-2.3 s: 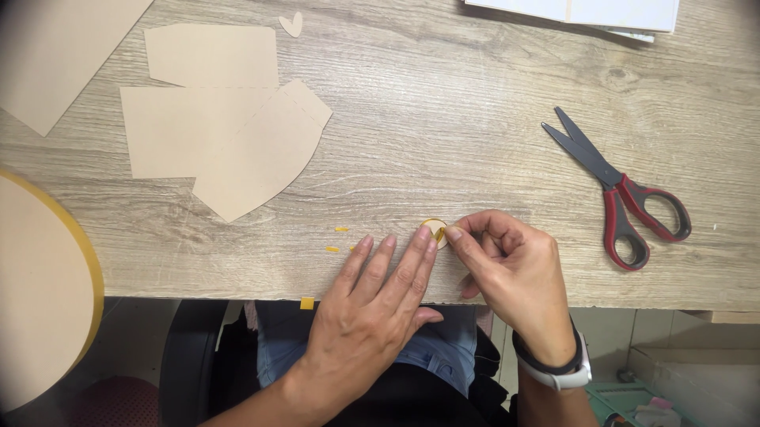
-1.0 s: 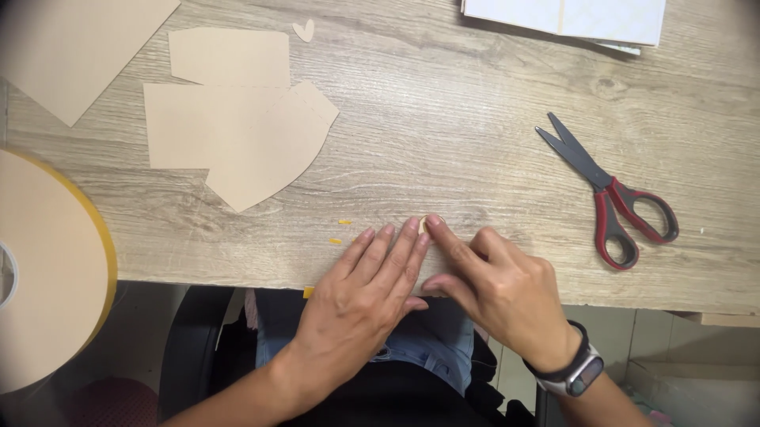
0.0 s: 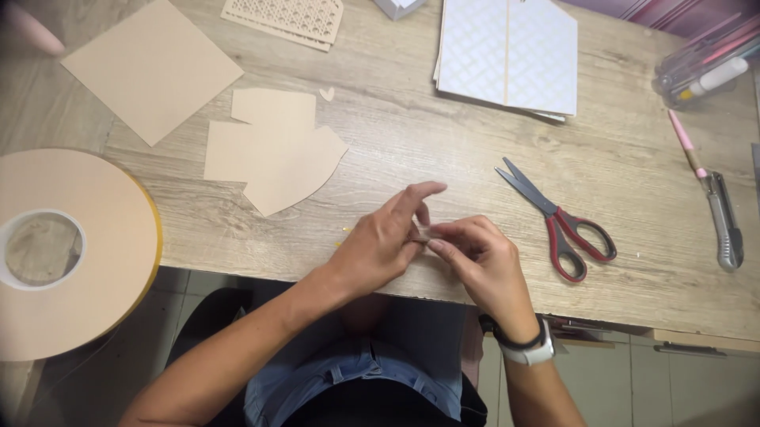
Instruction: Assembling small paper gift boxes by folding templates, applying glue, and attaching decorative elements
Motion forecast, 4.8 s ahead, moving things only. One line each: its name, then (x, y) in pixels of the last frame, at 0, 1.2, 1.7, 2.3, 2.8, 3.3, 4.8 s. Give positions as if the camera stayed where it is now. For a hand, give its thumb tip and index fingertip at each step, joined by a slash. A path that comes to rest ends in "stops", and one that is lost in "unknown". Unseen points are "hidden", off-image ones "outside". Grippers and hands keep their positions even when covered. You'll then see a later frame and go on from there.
small round tag with gold heart: (424, 236) (416, 78) (388, 42) (398, 44) stops
tan paper box template: (273, 147) (273, 147) (273, 147) (273, 147) (273, 147) (271, 188) (266, 175)
tiny yellow tape scraps: (343, 231) (343, 231) (343, 231) hidden hidden hidden (211, 271)
left hand: (416, 246)/(441, 184) (351, 154)/(325, 101) (301, 255)/(309, 230) (341, 269)/(381, 268) (158, 360)/(152, 373) unknown
right hand: (430, 241)/(434, 224) (418, 69)/(419, 66) (391, 59)/(386, 47) (348, 319)/(329, 277) (346, 218)/(343, 190) (312, 206)/(323, 149) (332, 208)/(371, 144)

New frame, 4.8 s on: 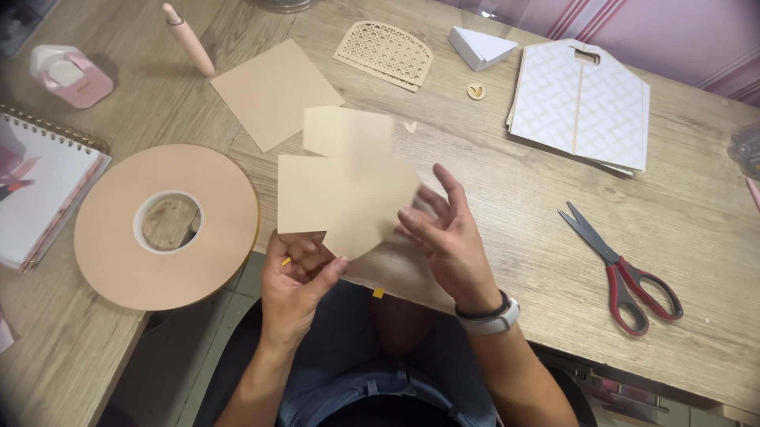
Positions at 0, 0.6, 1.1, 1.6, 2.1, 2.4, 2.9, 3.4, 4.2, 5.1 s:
tan paper box template: (350, 184) (427, 185) (490, 232) (480, 207) (492, 165) (490, 181) (493, 188) (490, 178) (478, 194) (479, 195)
left hand: (340, 263)/(308, 253) (246, 377)/(258, 308) (507, 204)/(517, 173) (459, 180)/(448, 149) (439, 177)/(420, 166) (449, 175)/(439, 122) (442, 178)/(441, 176) (440, 176)/(415, 126) (466, 170)/(447, 114) (461, 173)/(452, 151)
right hand: (404, 218)/(442, 169) (480, 211)/(523, 166) (519, 205)/(560, 165) (511, 221)/(541, 187) (537, 225)/(537, 198) (503, 212)/(512, 204) (511, 205)/(523, 200) (497, 219)/(503, 212) (494, 212)/(504, 204) (489, 224)/(502, 204)

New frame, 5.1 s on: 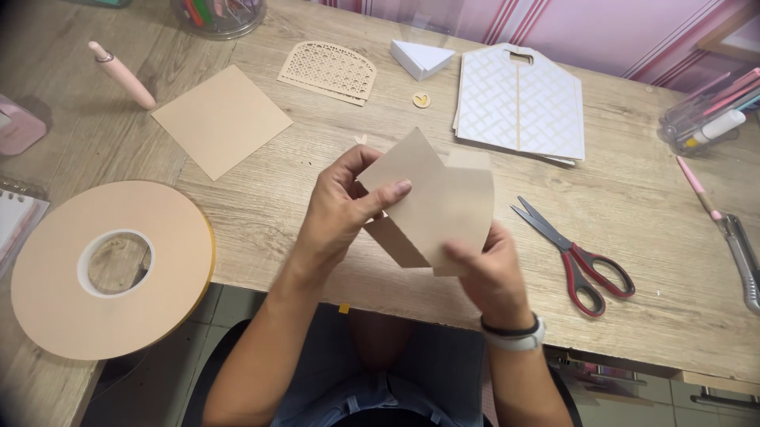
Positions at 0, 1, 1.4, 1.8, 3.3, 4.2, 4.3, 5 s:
tan paper box template: (430, 204) (442, 206) (422, 217) (419, 238) (431, 197) (418, 231) (418, 231) (420, 247)
left hand: (407, 186)/(398, 165) (426, 210)/(429, 172) (412, 222)/(393, 141) (421, 244)/(421, 144) (408, 207)/(403, 177) (366, 266)/(390, 218) (365, 265)/(388, 220) (388, 231)/(387, 193)
right hand: (444, 231)/(455, 210) (445, 217)/(454, 204) (460, 212)/(453, 206) (444, 220)/(434, 217) (466, 208)/(481, 194) (488, 252)/(494, 222) (483, 252)/(488, 225) (450, 237)/(459, 208)

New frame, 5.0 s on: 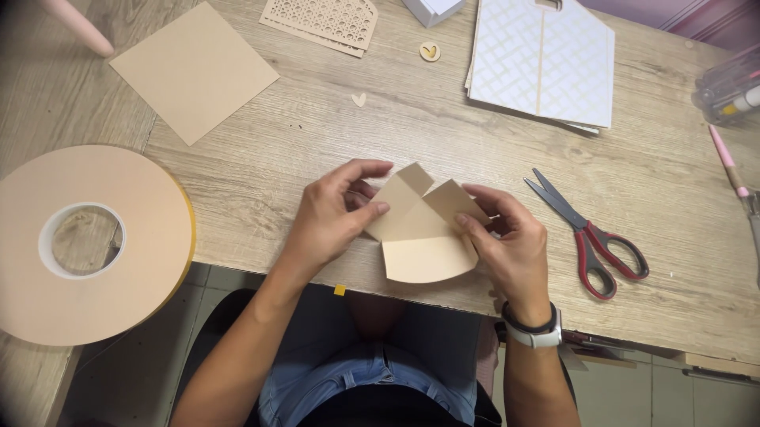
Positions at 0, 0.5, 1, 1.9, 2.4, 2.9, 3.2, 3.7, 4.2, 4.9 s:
tan paper box template: (424, 228) (425, 230) (429, 237) (441, 231) (429, 210) (437, 191) (443, 212) (458, 208) (456, 209) (455, 203)
white glue bottle with yellow cap: (743, 101) (743, 101) (743, 101) (743, 101) outside (639, 171) (504, 245) (492, 244) (489, 254) (480, 260)
left hand: (388, 209)/(388, 166) (398, 199)/(424, 179) (423, 190)/(431, 190) (424, 211)/(443, 199) (396, 210)/(388, 185) (406, 190)/(426, 168) (397, 207)/(440, 182) (392, 230)/(436, 191) (390, 234)/(436, 190) (393, 224)/(436, 187)
right hand: (457, 217)/(469, 185) (452, 216)/(454, 190) (481, 218)/(465, 199) (489, 204)/(488, 180) outside unknown

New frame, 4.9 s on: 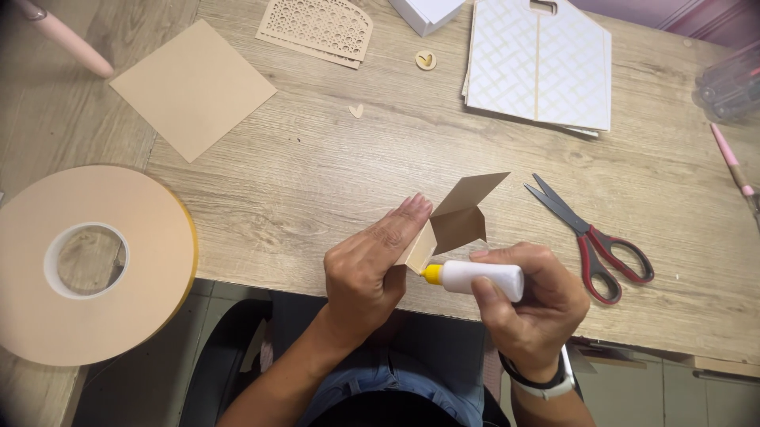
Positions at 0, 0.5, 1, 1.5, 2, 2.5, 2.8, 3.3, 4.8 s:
tan paper box template: (448, 223) (451, 226) (453, 224) (452, 217) (450, 221) (458, 222) (447, 233) (442, 238) (434, 202)
white glue bottle with yellow cap: (475, 279) (470, 267) (477, 260) (486, 234) (484, 247) (492, 242) (677, 193) (554, 202) (505, 271)
left hand: (386, 245)/(428, 208) (391, 243)/(429, 211) (394, 241)/(431, 210) (398, 239)/(433, 212) (396, 240)/(439, 211) (401, 240)/(442, 214) (407, 240)/(414, 206) (399, 235)/(413, 194) (429, 248)/(452, 228)
right hand: (481, 275)/(489, 265) (478, 260)/(487, 249) (481, 257)/(487, 247) (491, 233)/(497, 224) (486, 238)/(494, 230) (490, 238)/(502, 229) (664, 216)/(680, 185) (519, 241)/(559, 187) (502, 271)/(508, 259)

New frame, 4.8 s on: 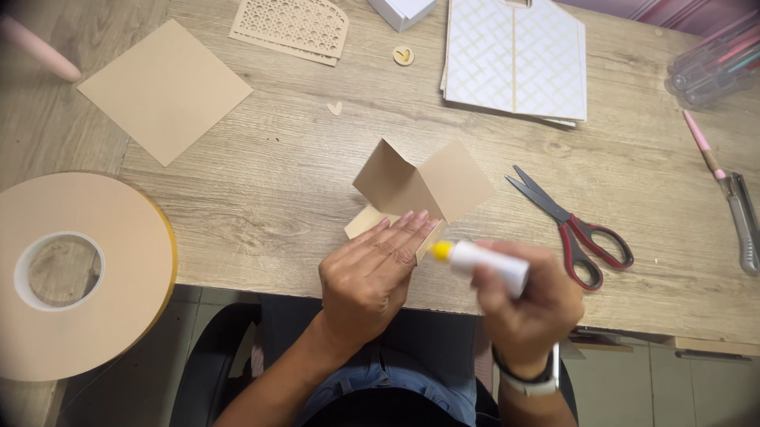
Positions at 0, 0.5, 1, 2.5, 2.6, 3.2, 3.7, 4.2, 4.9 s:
tan paper box template: (413, 198) (415, 199) (414, 199) (416, 196) (422, 189) (425, 198) (408, 232) (410, 251) (412, 261)
white glue bottle with yellow cap: (483, 263) (486, 267) (492, 254) (502, 244) (506, 242) (758, 77) (700, 93) stops
left hand: (410, 244)/(432, 223) (410, 246)/(434, 225) (412, 246)/(433, 227) (411, 246)/(437, 226) (417, 249)/(441, 224) (393, 231)/(404, 211) (380, 241)/(363, 205) (405, 278)/(396, 221) (408, 285)/(408, 225)
right hand: (483, 264)/(488, 251) (484, 263)/(492, 253) (491, 256)/(497, 243) (502, 241)/(509, 233) (510, 240)/(515, 230) (737, 64)/(756, 76) (467, 239)/(467, 246) (442, 251)/(450, 252) (432, 274)/(450, 263)

